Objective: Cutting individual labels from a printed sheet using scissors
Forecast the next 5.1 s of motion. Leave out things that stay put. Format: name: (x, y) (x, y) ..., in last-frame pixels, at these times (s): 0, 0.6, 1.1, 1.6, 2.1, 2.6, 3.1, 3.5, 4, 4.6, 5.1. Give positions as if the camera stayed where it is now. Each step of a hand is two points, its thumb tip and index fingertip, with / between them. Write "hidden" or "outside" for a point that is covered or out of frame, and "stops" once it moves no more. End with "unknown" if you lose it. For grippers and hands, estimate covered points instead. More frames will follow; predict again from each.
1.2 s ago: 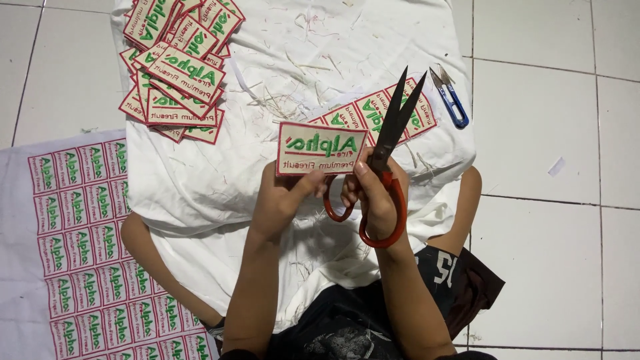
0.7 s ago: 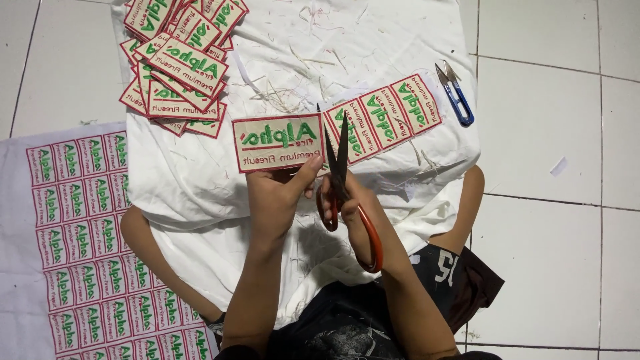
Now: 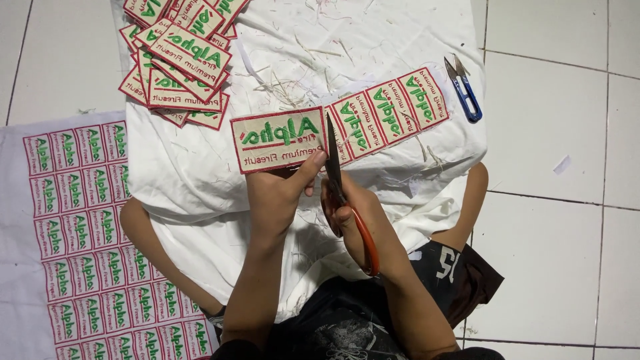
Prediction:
red-handled scissors: (338, 191) (335, 192) (334, 191) (338, 186) (343, 185) (345, 183) (351, 180) (364, 174) (393, 167) (396, 177) (374, 177)
single Alpha label with red border: (279, 140) (272, 141) (272, 141) (285, 142) (292, 147) (295, 152) (303, 151) (314, 155) (322, 152) (331, 186) (320, 180)
left hand: (326, 150)/(316, 160) (318, 149)/(308, 161) (319, 151)/(310, 161) (326, 155)/(317, 163) (329, 153)/(326, 177) (330, 154)/(326, 174) (336, 154)/(332, 174) (347, 160)/(340, 182) (334, 155)/(341, 174) (324, 190)/(341, 178) (341, 181)/(335, 175)
right hand: (342, 209)/(320, 208) (350, 215)/(314, 210) (340, 213)/(319, 212) (341, 204)/(321, 201) (364, 207)/(323, 198) (352, 208)/(326, 201) (355, 199)/(329, 196) (365, 193)/(336, 188) (376, 166)/(366, 167) (376, 185)/(369, 187) (374, 183)/(349, 189)

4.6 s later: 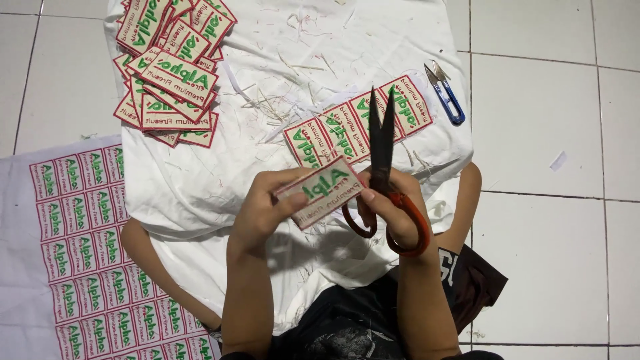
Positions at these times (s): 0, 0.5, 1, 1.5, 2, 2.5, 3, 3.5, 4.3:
red-handled scissors: (382, 181) (359, 182) (333, 206) (330, 206) (326, 206) (335, 204) (321, 208) (322, 206) (336, 192)
single Alpha label with red border: (318, 193) (308, 187) (292, 178) (290, 178) (287, 177) (302, 184) (286, 187) (290, 189) (303, 193)
left hand: (311, 198)/(328, 185) (327, 187)/(322, 182) (307, 170)/(304, 170) (304, 169)/(301, 168) (299, 165)/(297, 164) (315, 178)/(309, 174) (294, 162)/(294, 162) (300, 163)/(297, 166) (314, 167)/(311, 170)
right hand: (363, 189)/(357, 192) (357, 188)/(337, 195) (327, 226)/(313, 218) (320, 227)/(314, 217) (342, 225)/(296, 216) (328, 223)/(307, 196) (310, 229)/(298, 204) (332, 230)/(291, 183) (341, 216)/(308, 187)

